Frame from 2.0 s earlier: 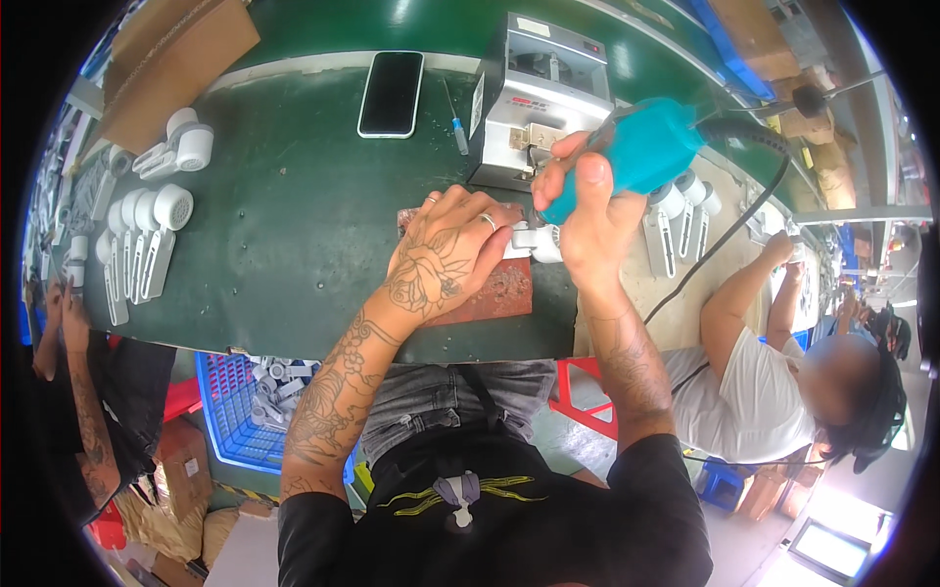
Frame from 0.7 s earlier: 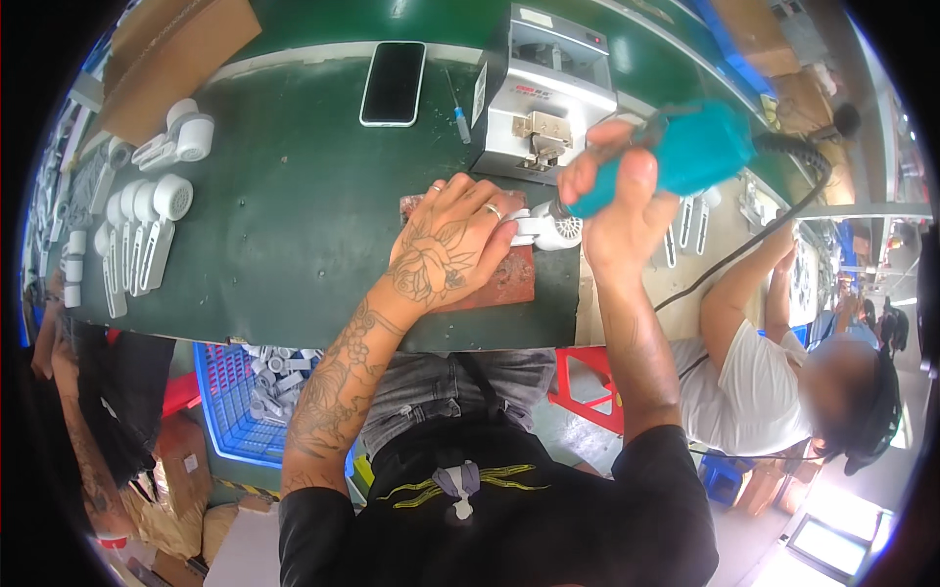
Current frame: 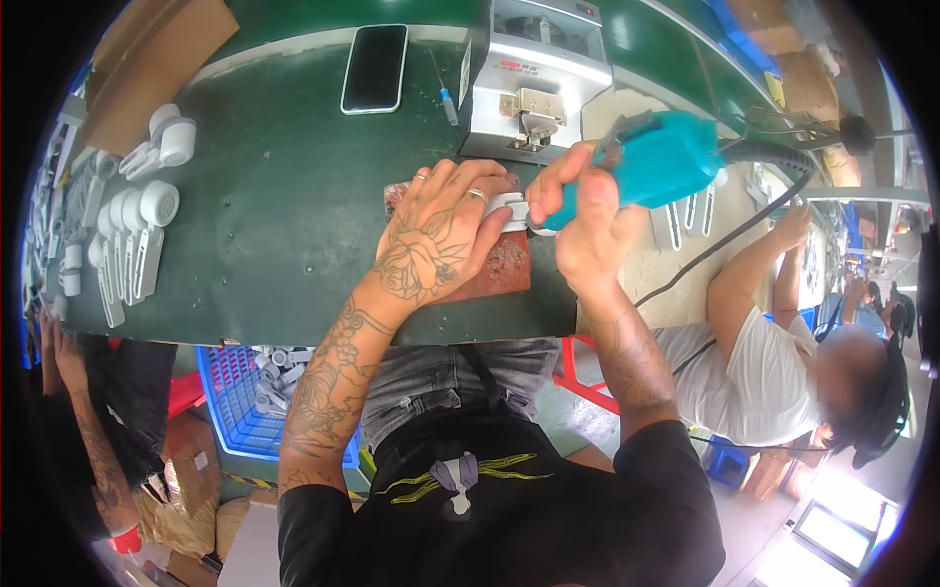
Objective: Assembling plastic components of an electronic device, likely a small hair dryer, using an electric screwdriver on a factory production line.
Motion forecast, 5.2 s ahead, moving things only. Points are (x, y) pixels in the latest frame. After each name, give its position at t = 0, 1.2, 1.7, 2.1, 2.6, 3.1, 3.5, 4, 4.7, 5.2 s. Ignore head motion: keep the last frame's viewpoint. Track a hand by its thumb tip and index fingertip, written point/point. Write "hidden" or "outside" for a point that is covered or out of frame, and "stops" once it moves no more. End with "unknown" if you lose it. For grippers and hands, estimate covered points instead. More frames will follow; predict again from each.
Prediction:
teal electric screwdriver: (640, 169) (721, 357) (710, 324) (727, 184) (633, 76) (642, 129) (628, 133) (646, 75) (660, 168) (644, 169)
white handheld fan: (514, 211) (175, 229) stops
white handheld fan: (671, 223) (681, 204) (666, 203) (545, 227) (525, 217) stops
left hand: (503, 219)/(502, 190) (688, 220)/(649, 190) (634, 218)/(623, 193) (508, 223)/(510, 206) (509, 217)/(510, 194) (508, 218)/(506, 200) (506, 217)/(503, 197) (508, 216)/(505, 198) (506, 215)/(505, 195) (505, 212)/(506, 189)
right hand: (592, 176)/(561, 168) (708, 386)/(671, 314) (702, 348)/(660, 284) (710, 186)/(652, 128) (587, 61)/(564, 67) (599, 125)/(564, 115) (581, 133)/(557, 133) (599, 55)/(571, 55) (612, 167)/(578, 146) (593, 172)/(566, 168)

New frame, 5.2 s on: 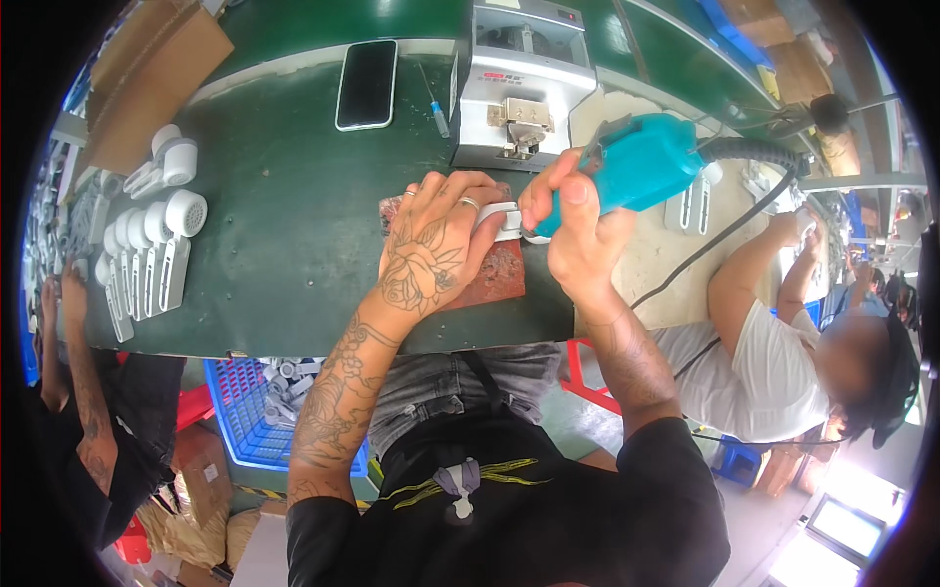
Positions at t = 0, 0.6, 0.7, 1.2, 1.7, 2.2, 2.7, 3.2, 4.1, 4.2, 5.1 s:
teal electric screwdriver: (626, 170) (705, 337) (696, 321) (708, 346) (711, 309) (642, 74) (631, 110) (616, 136) (616, 72) (609, 73) (634, 186)
white handheld fan: (510, 220) (246, 231) (209, 240) stops
white handheld fan: (681, 205) (681, 205) (681, 205) (690, 177) (618, 224) (521, 232) (512, 226) (505, 230) (509, 226) stops
left hand: (495, 220)/(496, 198) (247, 253)/(226, 238) (221, 256)/(199, 243) (703, 192)/(671, 161) (572, 239)/(569, 212) (497, 230)/(501, 207) (501, 231)/(505, 206) (500, 233)/(502, 208) stops
right hand: (572, 177)/(549, 174) (709, 362)/(662, 302) (682, 344)/(644, 287) (682, 366)/(656, 309) (699, 329)/(656, 275) (602, 57)/(566, 56) (581, 90)/(554, 101) (567, 132)/(541, 133) (573, 59)/(550, 68) (561, 63)/(541, 73) (590, 190)/(562, 182)

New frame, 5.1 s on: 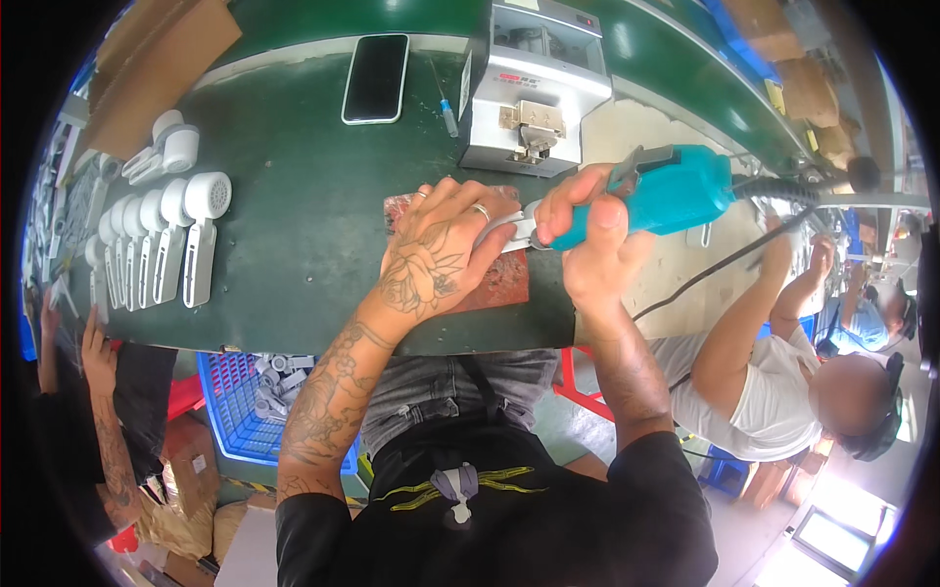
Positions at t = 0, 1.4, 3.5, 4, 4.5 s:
teal electric screwdriver: (649, 197) (709, 364) (636, 141) (629, 147) (650, 81)
white handheld fan: (523, 227) (221, 245) stops
white handheld fan: (702, 235) (665, 160) (520, 237) stops
left hand: (505, 235)/(507, 214) (672, 179)/(638, 153) (504, 232)/(508, 213) (505, 230)/(503, 214) (508, 228)/(497, 219)
right hand: (606, 198)/(574, 187) (693, 397)/(654, 324) (591, 135)/(559, 130) (582, 151)/(558, 149) (597, 60)/(570, 67)

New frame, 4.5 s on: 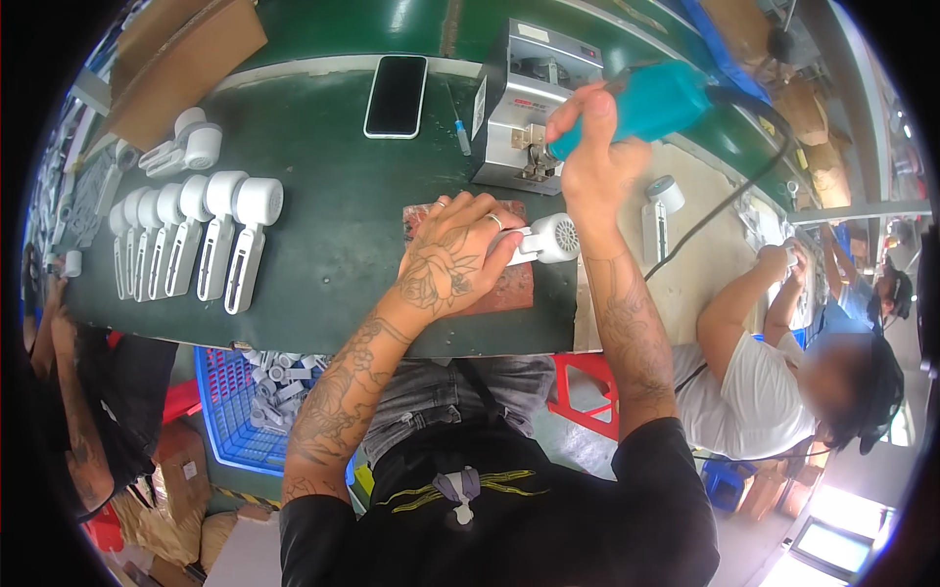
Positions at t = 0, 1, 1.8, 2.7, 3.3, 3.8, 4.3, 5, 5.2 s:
teal electric screwdriver: (640, 107) (639, 207) (693, 342) (704, 362) (677, 250) (669, 242) (660, 229) (664, 232) (664, 222)
white handheld fan: (524, 244) (524, 242) (357, 251) (275, 245) stops
white handheld fan: (658, 216) (658, 216) (658, 216) (652, 211) (545, 245) (528, 262) stops
left hand: (514, 240)/(503, 232) (510, 239)/(508, 229) (357, 276)/(340, 248) (662, 226)/(628, 198) (525, 265)/(525, 241) (521, 276)/(520, 249) (521, 279)/(518, 249) (520, 280)/(512, 255) (521, 275)/(517, 247)
right hand: (597, 90)/(572, 95) (600, 208)/(573, 200) (712, 374)/(662, 319) (689, 381)/(662, 329) (672, 249)/(639, 220) (649, 261)/(597, 195) (645, 242)/(595, 189) (649, 247)/(588, 185) (640, 230)/(592, 179)

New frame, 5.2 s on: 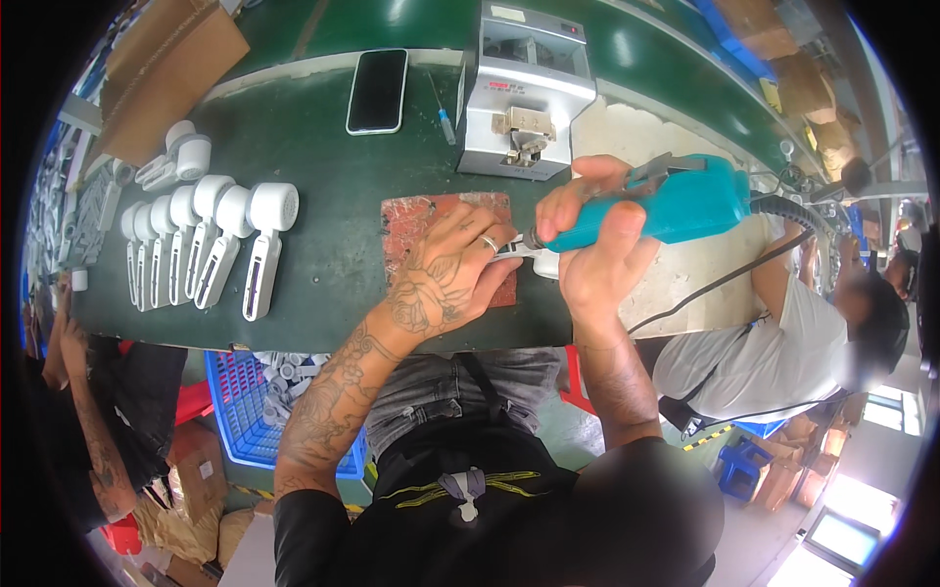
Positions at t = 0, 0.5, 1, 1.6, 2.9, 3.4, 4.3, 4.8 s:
teal electric screwdriver: (658, 205) (616, 74) (644, 134) (630, 167) (655, 101) (625, 73) (630, 175) (623, 180)
white handheld fan: (519, 252) (518, 232) (522, 229) (519, 245) (522, 235) (517, 223) (515, 227) (503, 224)
left hand: (513, 266)/(508, 236) (502, 231)/(508, 211) (507, 230)/(515, 211) (521, 234)/(512, 221) (521, 230)/(515, 215) (502, 225)/(504, 209) (499, 227)/(502, 210) (492, 222)/(489, 205)
right hand: (628, 214)/(579, 162) (582, 59)/(554, 66) (601, 117)/(568, 118) (607, 160)/(581, 166) (636, 78)/(600, 67) (581, 59)/(559, 61) (586, 179)/(560, 163) (583, 186)/(558, 184)

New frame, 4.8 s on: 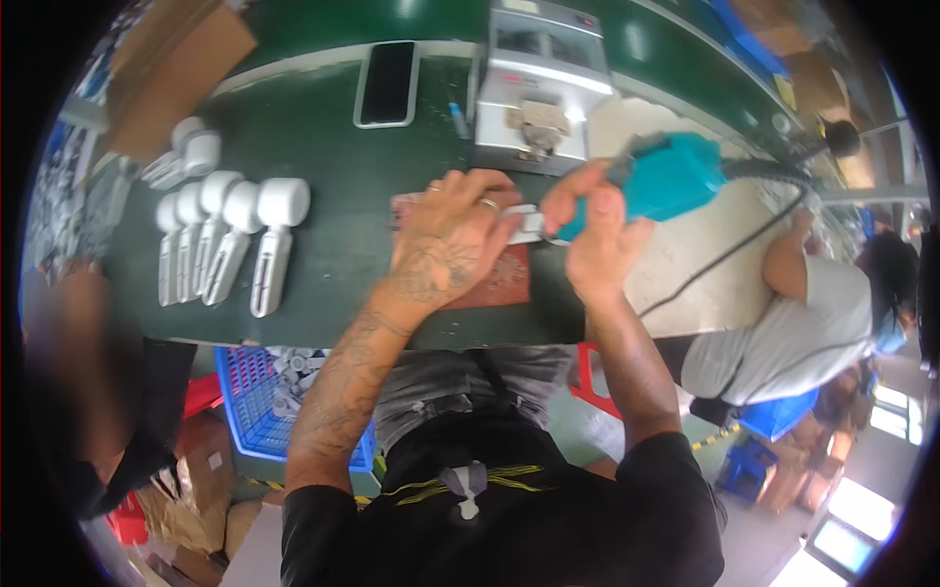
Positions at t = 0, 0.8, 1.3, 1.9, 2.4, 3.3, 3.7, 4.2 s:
teal electric screwdriver: (646, 183) (689, 160) (679, 174) (675, 173) (673, 173) (671, 171) stops
white handheld fan: (190, 236) (190, 236) (190, 236) (190, 236) (190, 236) (152, 251) (133, 257) (132, 258)
white handheld fan: (213, 227) (213, 227) (213, 227) (213, 227) (213, 227) (168, 231) (145, 234) (145, 238)
white handheld fan: (233, 241) (233, 241) (233, 241) (233, 241) (233, 241) (180, 244) (154, 250) (158, 239)
white handheld fan: (275, 242) (275, 242) (275, 242) (275, 242) (273, 234) (213, 231) (176, 240) (179, 233)
white handheld fan: (523, 223) (326, 257) (319, 245) (304, 241) (294, 244) (218, 235) (183, 240) (182, 248)
white handheld fan: (169, 244) (169, 244) (169, 244) (169, 244) (169, 244) (141, 263) (123, 268) (123, 270)
left hand: (511, 220)/(508, 203) (345, 273)/(324, 259) (348, 261)/(320, 240) (337, 255)/(311, 237) (347, 264)/(291, 225) (252, 236)/(198, 218) (207, 242)/(152, 247) (184, 241)/(143, 254)
right hand: (606, 189)/(579, 185) (671, 137)/(656, 127) (668, 155)/(650, 136) (662, 156)/(644, 136) (657, 155)/(639, 138) stops

